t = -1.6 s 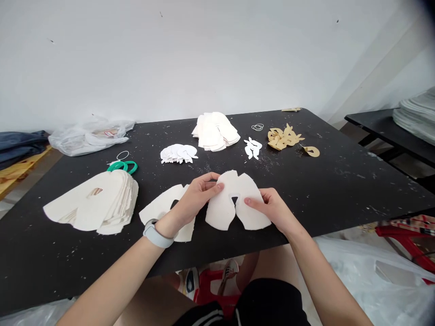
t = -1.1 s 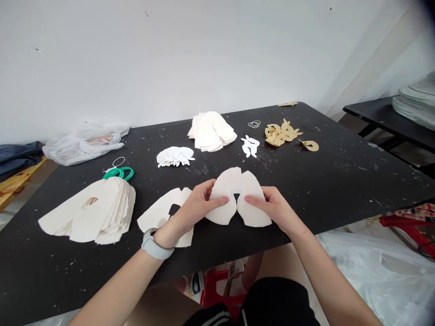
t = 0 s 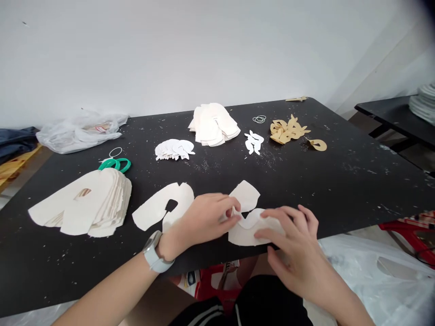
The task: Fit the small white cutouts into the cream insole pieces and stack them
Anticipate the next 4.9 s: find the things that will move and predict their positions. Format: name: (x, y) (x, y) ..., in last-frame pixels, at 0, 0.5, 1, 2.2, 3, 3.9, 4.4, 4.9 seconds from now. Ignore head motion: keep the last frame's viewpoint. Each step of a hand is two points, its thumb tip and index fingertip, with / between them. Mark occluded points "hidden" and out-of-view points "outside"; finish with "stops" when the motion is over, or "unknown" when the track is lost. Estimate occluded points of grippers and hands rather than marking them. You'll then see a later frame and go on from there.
cream insole piece with white cutout: (246, 220) (242, 209) (241, 209) (242, 210) (243, 208) (242, 208) (241, 208) (241, 203)
left hand: (237, 215)/(236, 214) (251, 246)/(263, 229) (251, 243)/(264, 218) (240, 240)/(263, 221) (246, 240)/(259, 224) (247, 239)/(259, 224) (246, 239)/(258, 224) (245, 227)/(258, 214)
right hand: (277, 244)/(258, 238) (267, 212)/(263, 211) (269, 210)/(265, 215) (265, 209)/(268, 218) (265, 207)/(268, 216) (264, 204)/(271, 215) (264, 204)/(273, 216) (267, 229)/(258, 204)

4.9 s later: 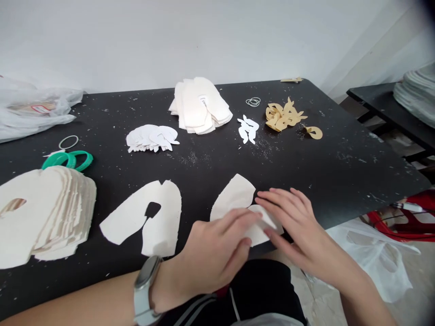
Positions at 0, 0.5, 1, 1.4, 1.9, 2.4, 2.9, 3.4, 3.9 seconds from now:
cream insole piece with white cutout: (238, 204) (236, 227) (251, 172) (238, 160) (206, 141) (217, 187) (227, 196) (229, 198) (226, 195)
left hand: (244, 234)/(258, 216) (194, 158)/(208, 167) (205, 159)/(256, 208) (227, 194)/(234, 200) (205, 167)/(211, 161) (202, 206)/(209, 183) (230, 195)/(224, 164) (238, 191)/(238, 167) (241, 187)/(249, 170)
right hand: (267, 231)/(256, 203) (270, 259)/(256, 254) (289, 184)/(282, 176) (262, 174)/(257, 167) (219, 146)/(216, 146) (233, 214)/(221, 194) (224, 176)/(211, 158) (230, 161)/(221, 143) (240, 155)/(224, 141)

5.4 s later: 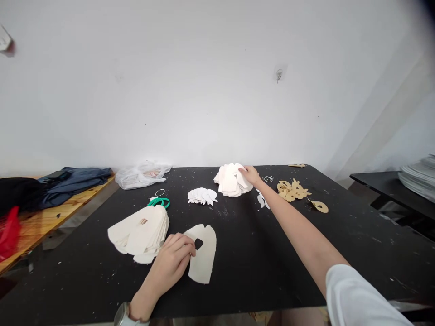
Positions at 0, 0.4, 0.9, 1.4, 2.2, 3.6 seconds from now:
cream insole piece: (200, 248) (199, 244) (201, 245) (257, 243) (252, 245) (252, 245)
small white U-shaped cutout: hidden hidden (267, 195) (266, 196) (247, 220) (244, 216)
left hand: (187, 250)/(193, 257) (201, 281)/(208, 250) (205, 250)/(202, 256) (267, 266)/(262, 268) (246, 224)/(246, 226) (246, 222)/(244, 224)
right hand: (238, 171)/(242, 169) (254, 178)/(253, 174) (276, 195)/(273, 196) (267, 200)/(266, 198) (252, 231)/(251, 233) (248, 220)/(251, 228)

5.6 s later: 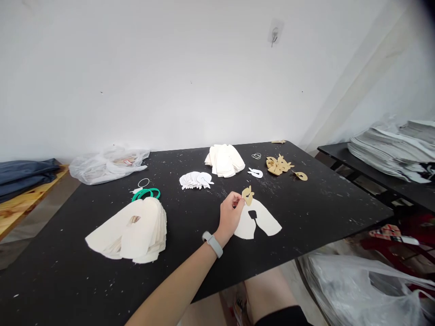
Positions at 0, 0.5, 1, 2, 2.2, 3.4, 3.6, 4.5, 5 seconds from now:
small white U-shaped cutout: (247, 196) (250, 196) (252, 194) (246, 192) (247, 197) (248, 188) (254, 194) (257, 202) (257, 206)
brown backing paper: (247, 195) (250, 195) (252, 194) (246, 189) (252, 195) (285, 164) (286, 161) hidden hidden
left hand: (242, 200)/(244, 203) (245, 200)/(244, 204) (247, 197)/(245, 202) (246, 198)/(246, 199) (244, 197)/(246, 201) (242, 194)/(242, 197) (246, 195)/(245, 197) (246, 196)/(247, 194) (246, 211)/(247, 215)

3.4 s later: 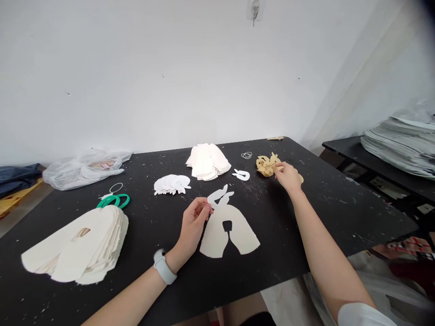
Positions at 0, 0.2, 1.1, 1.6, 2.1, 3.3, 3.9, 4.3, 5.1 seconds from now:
small white U-shaped cutout: (219, 197) (224, 205) (224, 215) (227, 219) (224, 222) (226, 227) (223, 226) (223, 219) (225, 218)
left hand: (210, 204)/(211, 207) (213, 206)/(214, 208) (212, 208)/(215, 204) (213, 225)/(216, 230) (216, 228)/(217, 237) (220, 232)/(214, 246) (218, 230)/(214, 242) (213, 223)/(212, 234) (217, 227)/(218, 238)
right hand: (277, 170)/(276, 167) (273, 167)/(272, 163) (230, 206)/(232, 210) (236, 212)/(238, 216) (232, 216)/(235, 220) (232, 221)/(236, 227) (230, 219)/(235, 228) (231, 214)/(229, 216) (233, 218)/(236, 227)

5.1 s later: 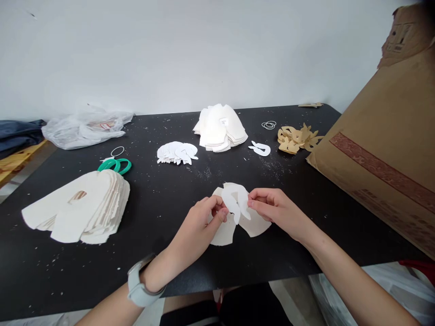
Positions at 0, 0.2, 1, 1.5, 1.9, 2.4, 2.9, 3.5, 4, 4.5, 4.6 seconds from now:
small white U-shaped cutout: (236, 199) (236, 199) (237, 198) (236, 199) (235, 199) (237, 208) stops
left hand: (226, 208)/(225, 220) (227, 207)/(227, 219) (226, 208)/(226, 214) (227, 208)/(223, 218) (227, 207)/(221, 220) (231, 215)/(223, 231) (228, 215)/(223, 232) (228, 214)/(220, 228) stops
right hand: (246, 201)/(249, 210) (247, 200)/(251, 210) (252, 203)/(255, 212) (249, 203)/(255, 214) (247, 203)/(255, 214) (248, 209)/(255, 222) stops

